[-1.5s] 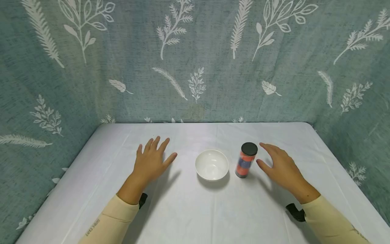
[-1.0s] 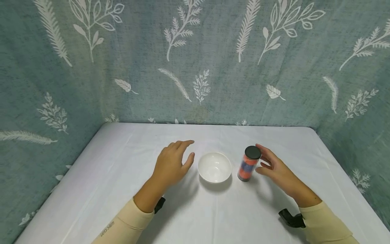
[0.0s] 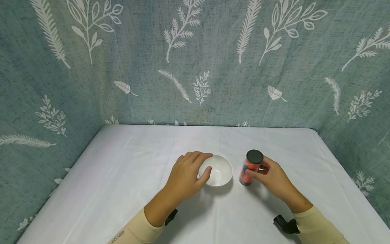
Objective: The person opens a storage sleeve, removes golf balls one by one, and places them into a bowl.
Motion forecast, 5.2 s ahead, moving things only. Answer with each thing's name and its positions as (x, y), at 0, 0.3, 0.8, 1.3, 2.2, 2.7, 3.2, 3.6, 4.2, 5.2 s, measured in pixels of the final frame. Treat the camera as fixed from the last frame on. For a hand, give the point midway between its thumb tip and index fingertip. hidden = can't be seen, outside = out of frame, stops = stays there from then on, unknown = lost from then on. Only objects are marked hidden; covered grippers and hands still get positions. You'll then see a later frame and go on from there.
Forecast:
clear plastic golf ball tube: (250, 169) (250, 173) (244, 185) (236, 203) (238, 208) (240, 204) (238, 203) (238, 203) (237, 202) (237, 199)
black round tube cap: (255, 157) (253, 159) (245, 170) (234, 188) (229, 195) (225, 195) (221, 193) (220, 193) (221, 190) (220, 188)
orange golf ball: (252, 165) (251, 167) (245, 181) (236, 200) (235, 205) (232, 201) (229, 200) (229, 199) (229, 198) (229, 195)
purple golf ball: (247, 171) (247, 174) hidden hidden hidden (241, 204) (241, 204) (240, 204) stops
orange golf ball: (247, 178) (247, 184) (244, 196) hidden hidden hidden hidden hidden hidden hidden
left hand: (206, 161) (210, 163) (222, 172) (232, 187) (232, 192) (225, 192) (220, 189) (219, 188) (219, 185) (221, 181)
right hand: (240, 166) (241, 167) (234, 180) (226, 200) (227, 207) (224, 208) (220, 204) (219, 204) (217, 201) (217, 195)

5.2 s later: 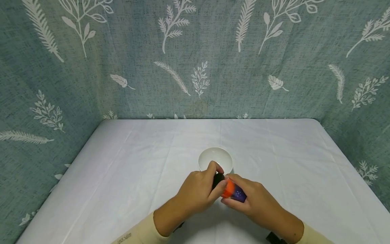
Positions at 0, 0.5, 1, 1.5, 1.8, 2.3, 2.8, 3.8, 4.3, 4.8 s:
clear plastic golf ball tube: (236, 192) (237, 198) (237, 198) (237, 194) (237, 192) (237, 190) (236, 190) (235, 189) (240, 184) (244, 177)
black round tube cap: (219, 181) (217, 190) (218, 189) (218, 185) (217, 182) (217, 180) (216, 179) (208, 171) (208, 169) (207, 177)
orange golf ball: (228, 188) (228, 195) (229, 194) (229, 190) (228, 188) (228, 186) (228, 186) (227, 184) (232, 179) (236, 173)
purple golf ball: (239, 195) (240, 199) (240, 200) (240, 196) (239, 194) (239, 192) (239, 192) (239, 191) (245, 187) (249, 180)
left hand: (219, 175) (219, 187) (218, 185) (217, 178) (217, 177) (217, 175) (216, 174) (211, 167) (209, 165) (207, 178)
right hand: (216, 188) (216, 199) (215, 194) (217, 191) (217, 189) (217, 187) (218, 186) (219, 185) (223, 179) (227, 174)

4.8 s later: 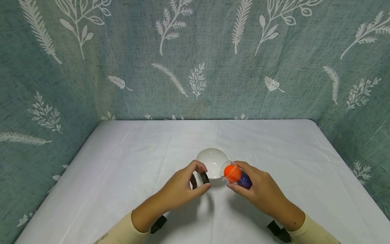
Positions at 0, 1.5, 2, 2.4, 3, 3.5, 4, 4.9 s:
black round tube cap: (204, 177) (205, 198) (204, 199) (204, 200) stops
left hand: (204, 178) (202, 200) (200, 200) (201, 201) (201, 202) (207, 188) (219, 169) (224, 178)
right hand: (224, 175) (223, 175) (223, 175) (224, 175) (224, 175) (225, 175) (226, 176) (229, 181)

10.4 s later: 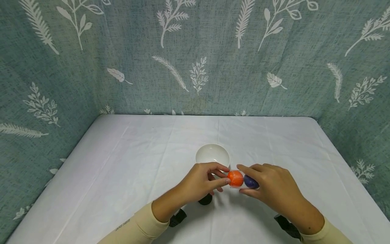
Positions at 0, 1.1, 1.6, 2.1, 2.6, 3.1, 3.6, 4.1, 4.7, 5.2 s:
orange golf ball: (235, 178) (234, 177) (233, 178) (232, 177) (230, 176) (226, 172) (217, 166) (212, 165) stops
left hand: (227, 176) (227, 175) (227, 177) (227, 177) (225, 176) (221, 173) (211, 167) (205, 166) stops

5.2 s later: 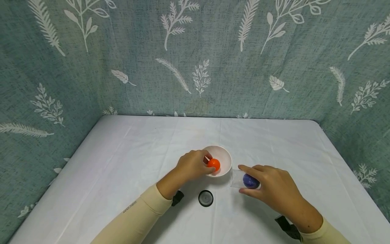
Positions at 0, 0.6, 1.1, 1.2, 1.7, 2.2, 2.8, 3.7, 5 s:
clear plastic golf ball tube: (247, 180) (247, 179) (247, 180) (246, 181) (246, 184) (246, 186) (245, 186) (244, 183) (239, 175)
purple golf ball: (251, 181) (251, 180) (252, 181) (252, 183) (252, 185) (252, 187) (252, 187) (252, 186) (232, 175)
left hand: (208, 164) (211, 165) (222, 178) (223, 179) (225, 182) (225, 184) (225, 185) (225, 185) (221, 175)
right hand: (233, 179) (234, 179) (234, 180) (233, 180) (232, 183) (231, 185) (232, 185) (233, 183) (227, 175)

